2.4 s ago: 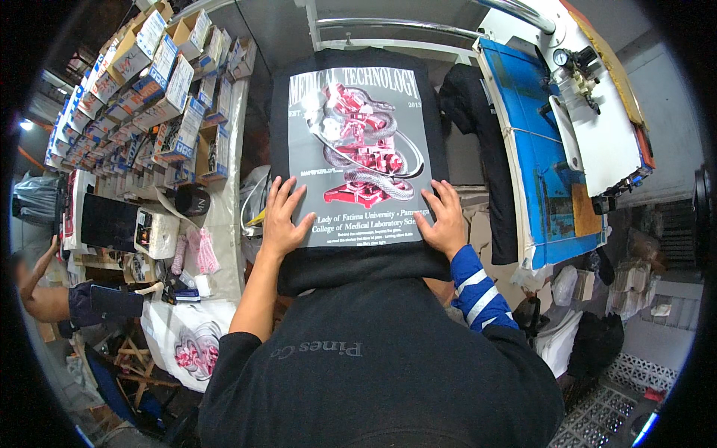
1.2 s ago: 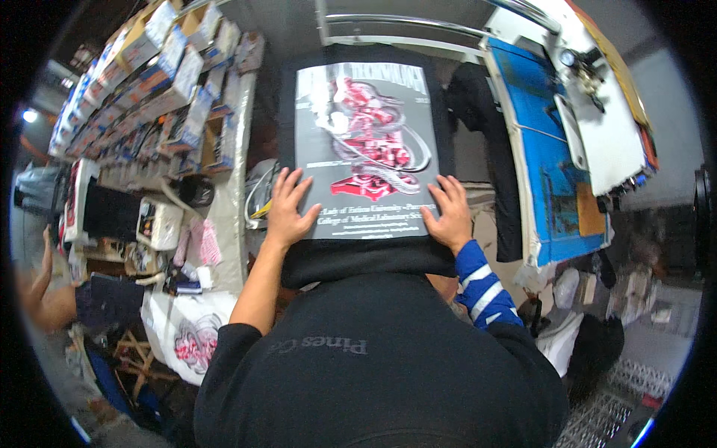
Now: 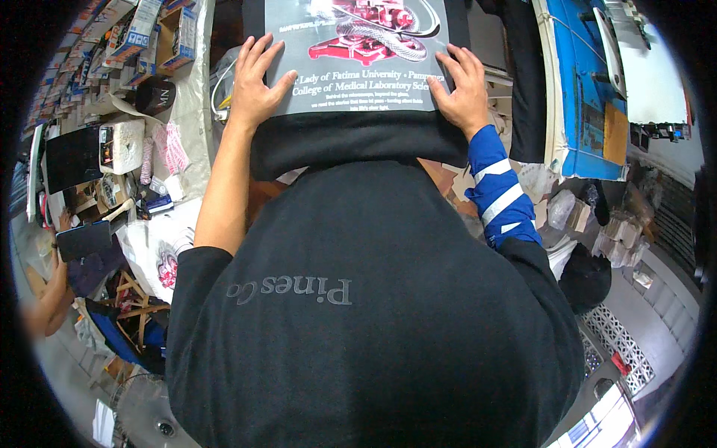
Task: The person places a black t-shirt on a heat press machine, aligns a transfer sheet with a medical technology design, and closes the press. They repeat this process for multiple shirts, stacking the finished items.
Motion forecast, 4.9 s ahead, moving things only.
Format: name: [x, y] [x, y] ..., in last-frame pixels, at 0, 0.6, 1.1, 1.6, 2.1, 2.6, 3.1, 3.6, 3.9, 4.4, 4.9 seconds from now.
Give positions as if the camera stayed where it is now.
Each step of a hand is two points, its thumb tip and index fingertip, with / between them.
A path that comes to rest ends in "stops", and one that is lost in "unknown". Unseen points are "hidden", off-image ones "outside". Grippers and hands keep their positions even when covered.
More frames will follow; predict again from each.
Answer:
black printed t-shirt: [358, 69] [358, 69] [358, 69] [351, 32] [357, 23] [354, 20] [354, 20] [354, 20] [358, 37] [358, 32] [368, 43]
large design transfer sheet: [356, 39] [357, 36] [356, 14] [356, 14] [356, 14] [356, 14] [355, 10] [353, 4] [358, 11] stops
left hand: [293, 74]/[283, 44] [291, 70]/[282, 39] [267, 15]/[260, 5] outside outside outside [279, 54]/[274, 42] [280, 52]/[273, 41] [236, 71]/[241, 69] [230, 95]/[226, 80] [288, 103]/[289, 92]
right hand: [430, 79]/[438, 55] [430, 77]/[438, 52] [458, 16]/[461, 14] outside outside outside [437, 75]/[447, 58] [437, 72]/[446, 56] [479, 79]/[460, 82] [485, 84]/[484, 76] [461, 101]/[465, 91]

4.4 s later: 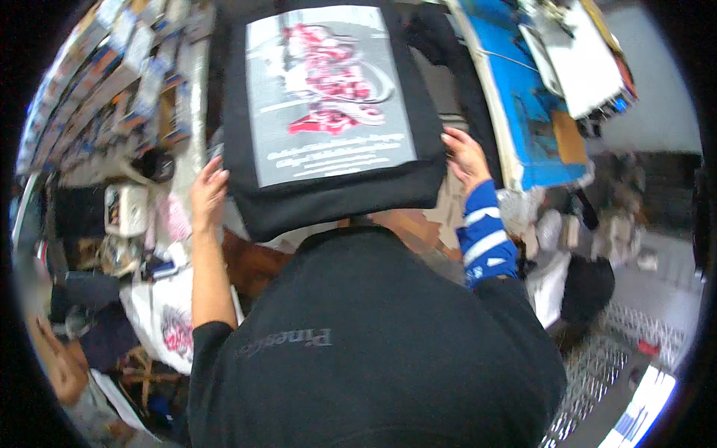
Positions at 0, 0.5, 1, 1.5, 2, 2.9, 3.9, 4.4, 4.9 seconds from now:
large design transfer sheet: [328, 94] [328, 94] [333, 103] [331, 103] [338, 97] [259, 127] hidden hidden hidden
blue and white heat press head: [540, 65] [540, 65] [540, 65] [540, 65] [536, 74] [396, 63] [335, 90] stops
black printed t-shirt: [462, 78] [462, 78] [462, 78] [462, 78] [462, 78] [462, 78] [462, 78] [504, 98] [359, 371]
left hand: [227, 171]/[222, 157] [278, 177]/[278, 167] [334, 181]/[333, 164] [330, 179]/[332, 168] [331, 174]/[330, 164] [225, 235]/[225, 233] [432, 227]/[427, 219] [493, 170]/[493, 164] [500, 447]/outside
right hand: [445, 137]/[443, 129] [424, 157]/[426, 147] [367, 177]/[367, 164] [512, 125]/[515, 119] [568, 114]/[578, 124] [414, 109]/[499, 54] [531, 151]/[537, 145] [585, 137]/[582, 127] [496, 405]/[462, 407]

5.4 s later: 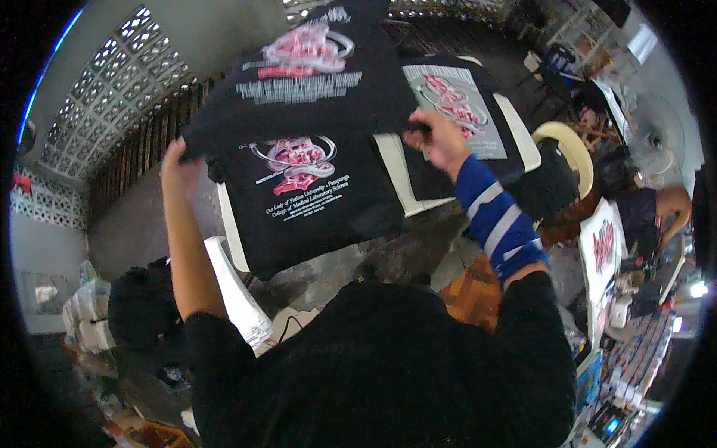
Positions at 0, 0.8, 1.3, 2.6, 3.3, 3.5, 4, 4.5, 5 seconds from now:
black printed t-shirt: [303, 78] [307, 148] [307, 148] [307, 148] [307, 148] [307, 148] [307, 148] [307, 148] hidden
black printed t-shirt: [457, 123] [457, 123] [457, 123] [421, 131] [423, 127] [424, 130] [424, 133] [560, 196] [541, 340]
large design transfer sheet: [457, 110] [457, 110] [443, 118] [534, 311] [550, 318] [555, 319] [558, 317] hidden hidden
left hand: [180, 144]/[186, 136] [405, 174]/[398, 154] [431, 198]/[409, 179] [375, 103]/[361, 104] [432, 93]/[420, 84] [447, 83]/[429, 81] [435, 86]/[422, 82] [542, 232]/[548, 229] [525, 360]/[524, 374]
right hand: [419, 116]/[415, 117] [424, 160]/[420, 155] [453, 104]/[452, 105] [498, 344]/[500, 340] [530, 335]/[527, 337] [536, 325]/[533, 327] [538, 317]/[539, 325] [575, 265]/[563, 257] [549, 347]/[544, 334]

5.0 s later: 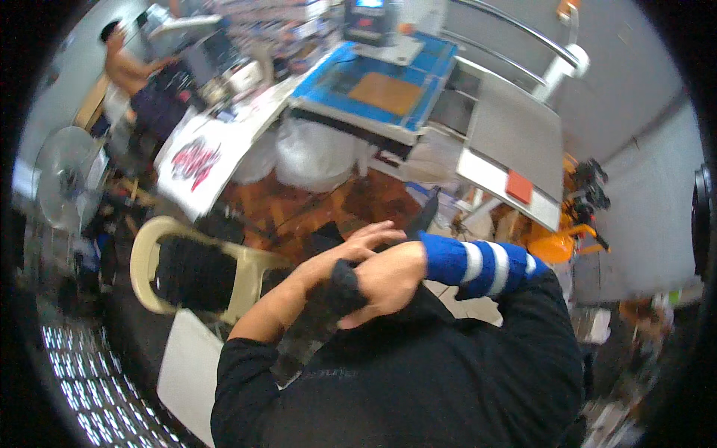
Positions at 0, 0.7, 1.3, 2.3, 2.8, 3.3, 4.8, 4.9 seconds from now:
blue and white heat press head: [383, 58] [383, 58] [383, 58] [383, 58] [383, 58] [383, 48] [529, 105] [530, 110]
black printed t-shirt: [342, 297] [483, 231] [516, 136] [485, 157] stops
small logo transfer film: hidden hidden [577, 141] [540, 121] [527, 115] [475, 128] hidden hidden
left hand: [372, 271]/[387, 249] [452, 199]/[446, 193] [482, 35]/[477, 29] [486, 96]/[486, 89] [345, 44]/[325, 43] [367, 65]/[351, 51] [288, 160]/[294, 167] [284, 147]/[295, 155]
right hand: [350, 331]/[337, 321] [567, 246]/[567, 230] [616, 131]/[617, 132] [526, 122]/[522, 115] [526, 120]/[527, 118] [479, 119]/[479, 106] [580, 111]/[598, 129] [586, 117]/[603, 135]

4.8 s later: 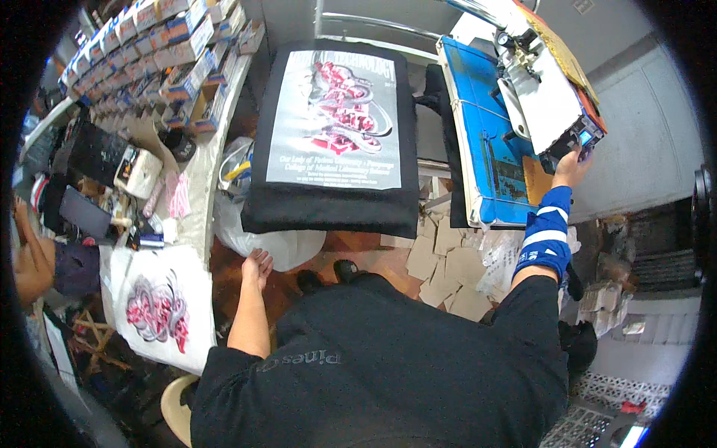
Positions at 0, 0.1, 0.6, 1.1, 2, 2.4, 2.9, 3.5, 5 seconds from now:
black printed t-shirt: [336, 134] [336, 134] [325, 134] [334, 138] outside outside outside outside hidden
large design transfer sheet: [335, 119] [335, 119] [335, 119] [340, 120] [344, 431] outside outside outside hidden
blue and white heat press head: [515, 118] [515, 121] [513, 126] [511, 138] stops
plain black t-shirt: [234, 415] [234, 415] [234, 415] [234, 415] [234, 415] [234, 415] [234, 415] [217, 436] [428, 295]
left hand: [252, 247]/[259, 247] [241, 237]/[255, 236] [230, 214]/[238, 212] [219, 179]/[227, 183] outside [401, 445]/outside [335, 447]/outside [208, 436]/[208, 437] [436, 306]/[434, 301]
right hand: [579, 139]/[587, 145] [581, 141]/[589, 147] [571, 143]/[582, 145] [436, 180]/[425, 183] outside [307, 414]/[297, 410] [336, 248]/[335, 243] [273, 354]/[266, 349] [419, 320]/[424, 308]

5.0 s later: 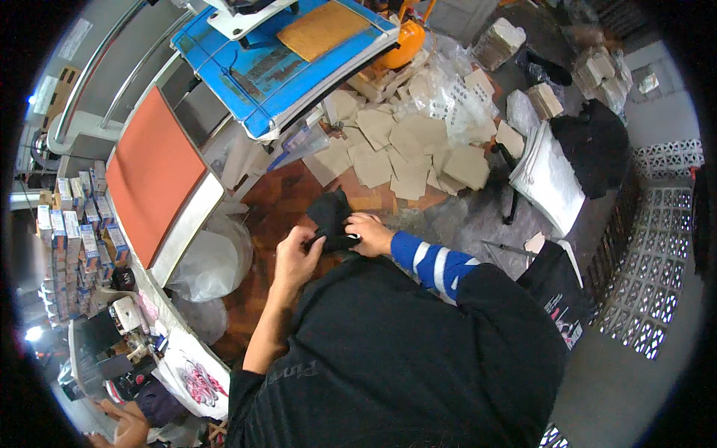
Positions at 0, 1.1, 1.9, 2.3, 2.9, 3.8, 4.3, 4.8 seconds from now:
plain black t-shirt: [332, 222] [169, 258] [155, 251] [161, 263] [201, 185] [191, 176] [178, 179] [179, 181]
left hand: [317, 238]/[307, 236] [116, 315]/[111, 311] [102, 316]/[100, 316] [111, 320]/[113, 325] [110, 200]/[111, 205] [123, 157]/[116, 155] [156, 257]/[152, 253] [159, 273]/[163, 269]
right hand: [351, 249]/[349, 231] [184, 157]/[174, 154] [177, 137]/[167, 141] [212, 126]/[208, 125] [195, 69]/[200, 70] [142, 121]/[145, 102] [217, 161]/[229, 139] [237, 143]/[241, 146]

